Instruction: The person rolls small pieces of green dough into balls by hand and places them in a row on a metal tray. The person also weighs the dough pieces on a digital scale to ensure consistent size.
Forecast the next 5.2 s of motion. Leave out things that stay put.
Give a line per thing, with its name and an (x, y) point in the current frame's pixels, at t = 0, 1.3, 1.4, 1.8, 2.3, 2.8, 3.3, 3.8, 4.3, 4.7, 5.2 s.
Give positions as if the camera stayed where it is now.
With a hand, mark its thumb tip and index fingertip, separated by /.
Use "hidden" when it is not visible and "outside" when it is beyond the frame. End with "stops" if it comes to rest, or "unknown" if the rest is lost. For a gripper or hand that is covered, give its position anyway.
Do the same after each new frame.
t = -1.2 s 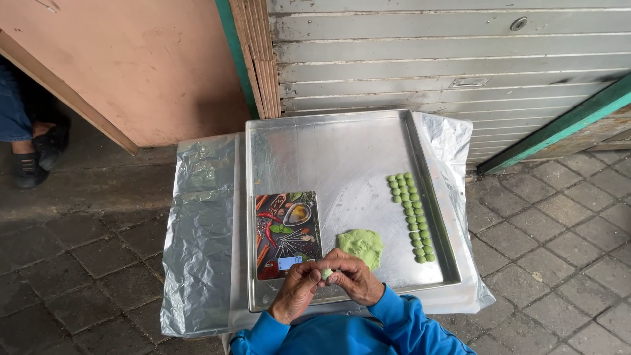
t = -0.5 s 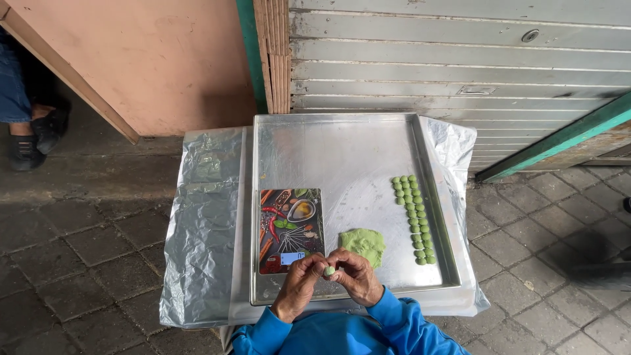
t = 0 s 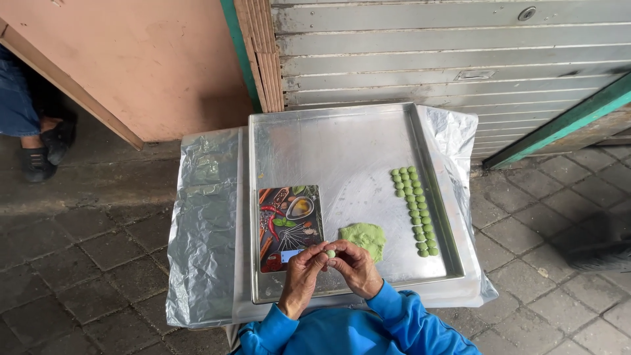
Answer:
left hand: (325, 256)/(329, 242) (327, 259)/(333, 249) (326, 258)/(330, 256) (322, 263)/(323, 245) (317, 257)/(328, 263) (322, 258)/(323, 276) (326, 257)/(330, 269) (330, 261)/(333, 260) (319, 262)/(327, 260) (317, 264)/(322, 252) (314, 260)/(326, 270)
right hand: (330, 262)/(323, 249) (337, 258)/(331, 251) (337, 257)/(328, 251) (333, 255)/(324, 269) (324, 267)/(321, 260) (325, 275)/(327, 259) (334, 267)/(327, 259) (339, 257)/(337, 264) (330, 257)/(328, 273) (324, 263)/(321, 267) (322, 269)/(323, 259)

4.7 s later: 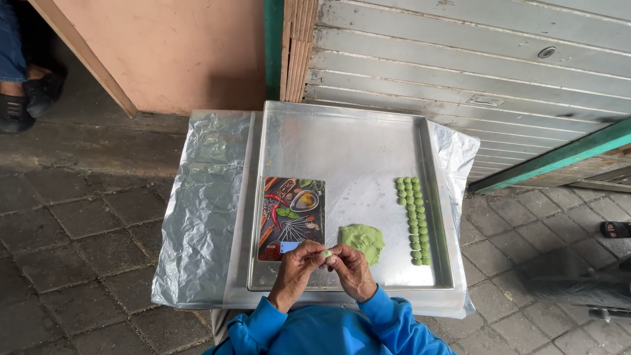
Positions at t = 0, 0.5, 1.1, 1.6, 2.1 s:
left hand: (323, 258)/(327, 247) (323, 253)/(330, 265) (333, 256)/(333, 243) (331, 256)/(334, 264) (323, 257)/(329, 256)
right hand: (329, 257)/(325, 261) (328, 263)/(329, 253) (340, 256)/(335, 254) (343, 260)/(329, 249) (334, 257)/(326, 255)

